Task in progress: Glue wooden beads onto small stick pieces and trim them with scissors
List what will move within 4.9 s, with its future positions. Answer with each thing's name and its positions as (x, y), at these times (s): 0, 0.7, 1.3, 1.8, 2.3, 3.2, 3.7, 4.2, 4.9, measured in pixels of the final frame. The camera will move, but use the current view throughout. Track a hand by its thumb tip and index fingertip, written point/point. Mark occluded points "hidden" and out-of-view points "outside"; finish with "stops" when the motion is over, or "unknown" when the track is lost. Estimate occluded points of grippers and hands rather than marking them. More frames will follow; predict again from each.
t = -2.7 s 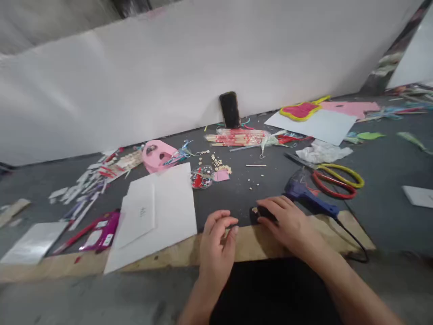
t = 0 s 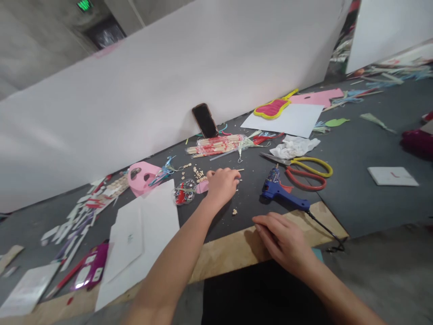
blue hot glue gun: (279, 192) (276, 191) (293, 184) (268, 227) (264, 230) (261, 231) (276, 204) (258, 182) (264, 193)
tiny wooden bead piece: hidden hidden (212, 220) (213, 221) (215, 224) (215, 224) (206, 223) (206, 227) (208, 232)
left hand: (236, 180)/(239, 179) (223, 203)/(225, 205) (208, 217)/(210, 222) (210, 222)/(211, 223) (211, 224)/(212, 223) (210, 224)/(212, 223) (203, 222)/(205, 225) (203, 225)/(206, 229) (205, 231)/(207, 234)
right hand: (260, 226)/(252, 221) (285, 206)/(278, 195) (288, 199)/(279, 196) (268, 243)/(255, 243) (266, 244)/(254, 250) (263, 245)/(256, 255) (272, 216)/(272, 192) (264, 198)/(249, 188) (240, 210)/(234, 207)

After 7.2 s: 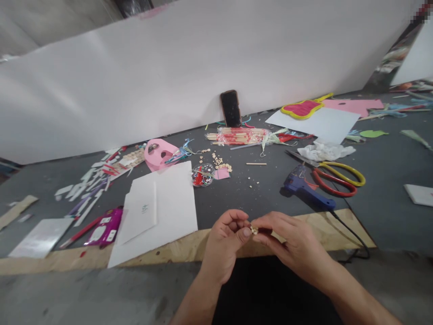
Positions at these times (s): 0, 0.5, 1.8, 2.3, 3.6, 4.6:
right hand: (259, 231)/(251, 229) (259, 233)/(250, 229) (262, 233)/(252, 230) (261, 232)/(253, 229) (264, 239)/(252, 230) (264, 239)/(252, 229)

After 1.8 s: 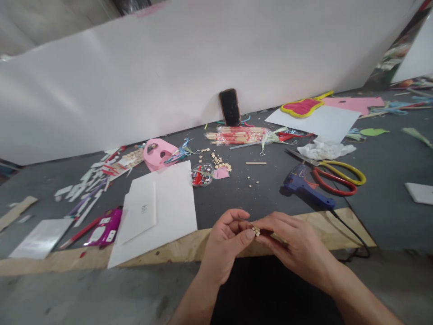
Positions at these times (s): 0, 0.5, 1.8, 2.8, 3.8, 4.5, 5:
left hand: (255, 230)/(248, 217) (256, 232)/(249, 216) (254, 233)/(250, 217) (257, 235)/(250, 218) (258, 239)/(252, 230) (256, 237)/(251, 231) (255, 237)/(250, 231)
right hand: (262, 233)/(252, 230) (261, 232)/(252, 229) (264, 239)/(252, 230) (263, 239)/(252, 229) (265, 239)/(252, 231) (270, 242)/(258, 239) (270, 244)/(256, 239)

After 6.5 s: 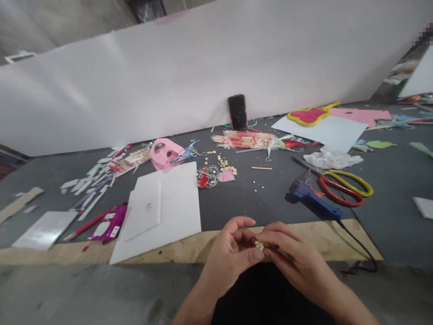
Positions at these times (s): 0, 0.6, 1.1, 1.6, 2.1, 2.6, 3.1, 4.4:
small glued wooden bead cluster: (259, 246) (265, 118) (235, 174) (235, 175) (237, 177) (237, 177) (236, 176) (251, 196)
left hand: (264, 251)/(254, 224) (214, 222)/(218, 212) (212, 192)/(217, 185) (214, 193)/(220, 188) (227, 181)/(228, 179) (234, 175)/(240, 175) (236, 174)/(241, 175) (252, 189)/(247, 183)
right hand: (268, 247)/(255, 239) (263, 122)/(261, 123) (236, 175)/(235, 175) (236, 175)/(235, 174) (261, 210)/(254, 204) (265, 218)/(256, 216) (265, 217)/(257, 216) (257, 199)/(248, 192)

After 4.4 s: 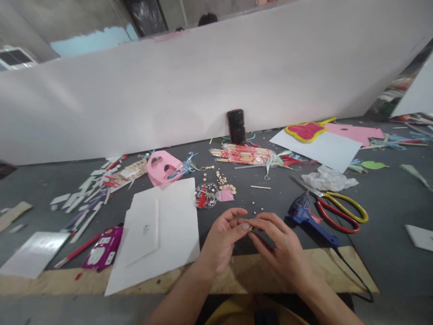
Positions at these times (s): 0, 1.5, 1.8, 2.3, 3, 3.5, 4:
small glued wooden bead cluster: (250, 227) (248, 231) (247, 230) (244, 230) (238, 210) (233, 193) (233, 194)
left hand: (251, 224)/(246, 213) (246, 226)/(245, 217) (246, 228)/(244, 220) (242, 226)/(240, 219) (225, 222)/(225, 217) (216, 225)/(221, 223) (216, 226)/(222, 225)
right hand: (256, 232)/(248, 224) (253, 233)/(249, 230) (252, 233)/(249, 230) (250, 232)/(244, 229) (241, 211)/(238, 209) (233, 194)/(233, 195) (232, 195)/(234, 196)

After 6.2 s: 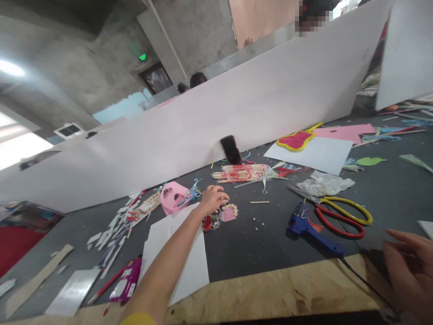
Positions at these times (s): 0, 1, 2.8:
right hand: (386, 247)/(384, 234) (380, 246)/(375, 238) (249, 231)/(250, 209)

